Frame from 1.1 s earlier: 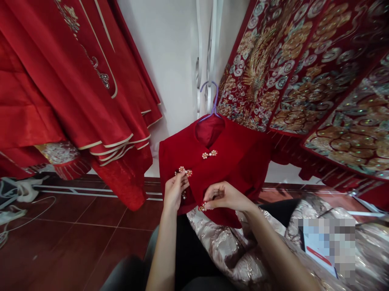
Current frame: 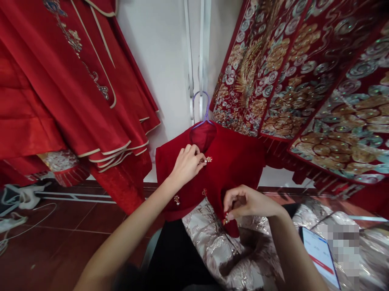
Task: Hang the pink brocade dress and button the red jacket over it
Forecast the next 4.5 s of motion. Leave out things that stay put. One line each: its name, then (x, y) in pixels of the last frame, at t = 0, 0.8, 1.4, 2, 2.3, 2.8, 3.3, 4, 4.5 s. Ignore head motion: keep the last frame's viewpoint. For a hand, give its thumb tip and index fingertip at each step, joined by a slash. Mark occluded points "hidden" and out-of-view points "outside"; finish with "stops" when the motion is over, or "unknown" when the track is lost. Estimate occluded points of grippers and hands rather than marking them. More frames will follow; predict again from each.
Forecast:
red jacket with floral buttons: (214, 171) (216, 173) (213, 179) (211, 145) (213, 143) (216, 151) (169, 196) stops
pink brocade dress: (220, 244) (220, 244) (220, 244) (219, 222) (220, 220) (217, 221) (217, 222) (216, 223) (216, 225)
purple hanger: (205, 121) (205, 121) (205, 121) (205, 121) (205, 121) (205, 130) stops
left hand: (206, 162)/(205, 160) (209, 163)/(214, 162) (207, 162)/(208, 160) (172, 153)/(173, 156) (181, 151)/(175, 150) (167, 139)/(161, 150) (168, 140)/(157, 150) (161, 147)/(164, 147) (163, 163)/(166, 164)
right hand: (229, 220)/(226, 213) (238, 225)/(234, 218) (211, 174)/(206, 158) (235, 157)/(246, 148) (241, 144)/(252, 137) (237, 149)/(246, 154) (245, 149)/(243, 143) (254, 143)/(250, 140) (253, 173)/(253, 172)

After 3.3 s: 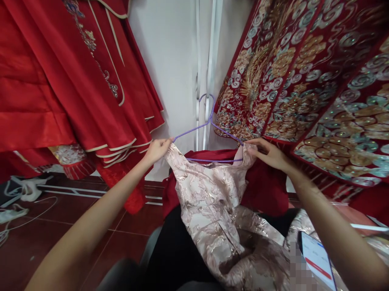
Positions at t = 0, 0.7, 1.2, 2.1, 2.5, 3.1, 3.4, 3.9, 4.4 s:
left hand: (173, 139)/(162, 148) (167, 145)/(169, 146) (167, 161)/(170, 162) (170, 144)/(172, 150) (170, 144)/(172, 149) (179, 148)/(179, 153) (171, 150)/(171, 151) (166, 157)/(165, 158) (168, 149)/(167, 150)
right hand: (248, 151)/(246, 145) (257, 145)/(253, 142) (255, 174)/(255, 174) (274, 168)/(274, 167) (276, 170)/(276, 168) (252, 143)/(249, 142) (248, 141)/(246, 142) stops

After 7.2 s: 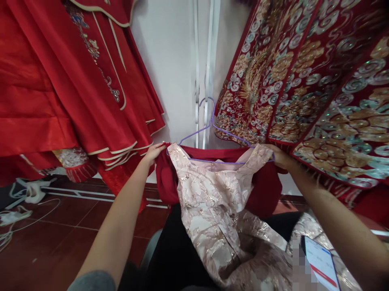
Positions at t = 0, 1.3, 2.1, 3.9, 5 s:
red jacket with floral buttons: (218, 156) (218, 172) (215, 173) (214, 173) (209, 175)
left hand: (169, 145)/(168, 143) (199, 170)/(196, 166) (203, 173)/(203, 170) unknown

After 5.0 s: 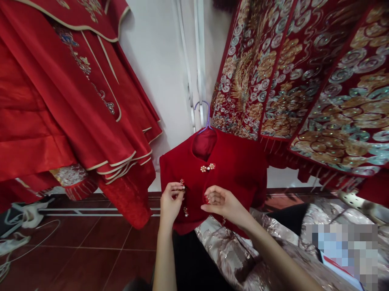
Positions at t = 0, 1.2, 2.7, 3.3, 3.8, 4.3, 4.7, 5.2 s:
left hand: (183, 191)/(181, 186) (187, 187)/(186, 183) (188, 221)/(188, 214) (191, 217)/(192, 211) (192, 215)/(191, 211) (190, 218)/(191, 211) (194, 216)/(193, 211) (192, 215)/(193, 210)
right hand: (201, 208)/(206, 196) (190, 185)/(189, 182) (209, 211)/(208, 205) (216, 203)/(220, 199) (197, 210)/(196, 208) (198, 213)/(191, 210) (197, 210)/(188, 202) (197, 209)/(190, 202)

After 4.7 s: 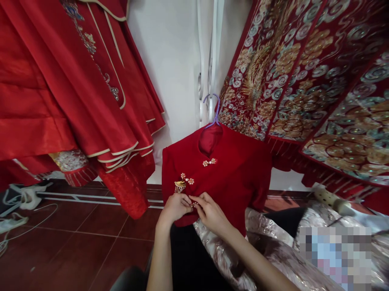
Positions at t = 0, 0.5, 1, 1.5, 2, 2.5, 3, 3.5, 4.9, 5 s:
left hand: (193, 210)/(192, 206) (192, 209)/(192, 205) (193, 206)/(192, 204) (191, 208)/(193, 205) (194, 212)/(193, 207) (195, 217)/(193, 207) (193, 213)/(195, 208) (200, 211)/(196, 209) (202, 173)/(204, 172) (209, 170)/(211, 167)
right hand: (197, 205)/(188, 196) (197, 204)/(190, 197) (197, 204)/(192, 200) (197, 204)/(193, 201) (196, 206)/(191, 202) (204, 202)/(201, 196) (210, 204)/(209, 204) (201, 210)/(201, 205) (223, 227)/(220, 222) (229, 229)/(226, 224)

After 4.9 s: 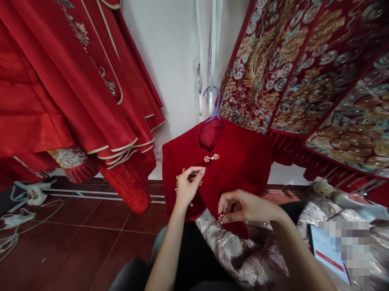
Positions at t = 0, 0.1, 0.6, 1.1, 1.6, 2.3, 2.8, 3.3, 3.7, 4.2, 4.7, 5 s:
red jacket with floral buttons: (218, 170) (218, 171) (219, 172) (219, 175) (219, 173) (220, 174) (220, 141) (225, 150) (178, 189) stops
pink brocade dress: (232, 247) (232, 247) (232, 247) (232, 247) (232, 247) (232, 247) (230, 219) stops
purple hanger: (216, 116) (216, 116) (216, 116) (216, 116) (216, 116) (216, 116) (216, 116) (216, 125) stops
left hand: (202, 169)/(205, 168) (209, 166)/(211, 162) (215, 161)/(214, 160) (212, 160)/(211, 157) (216, 162)/(214, 159) (203, 159)/(197, 163) (185, 144)/(178, 153) (176, 130)/(176, 144) (180, 138)/(180, 140) (166, 155)/(166, 155) (175, 146)/(181, 148) (175, 142)/(177, 145)
right hand: (223, 222)/(220, 217) (229, 224)/(226, 219) (240, 210)/(228, 194) (217, 151)/(214, 139) (248, 145)/(235, 139) (206, 148)/(208, 140) (248, 146)/(254, 141) (254, 128)/(259, 139) (265, 137)/(259, 137) (276, 153)/(273, 151) (269, 173)/(267, 170) (279, 159)/(278, 158)

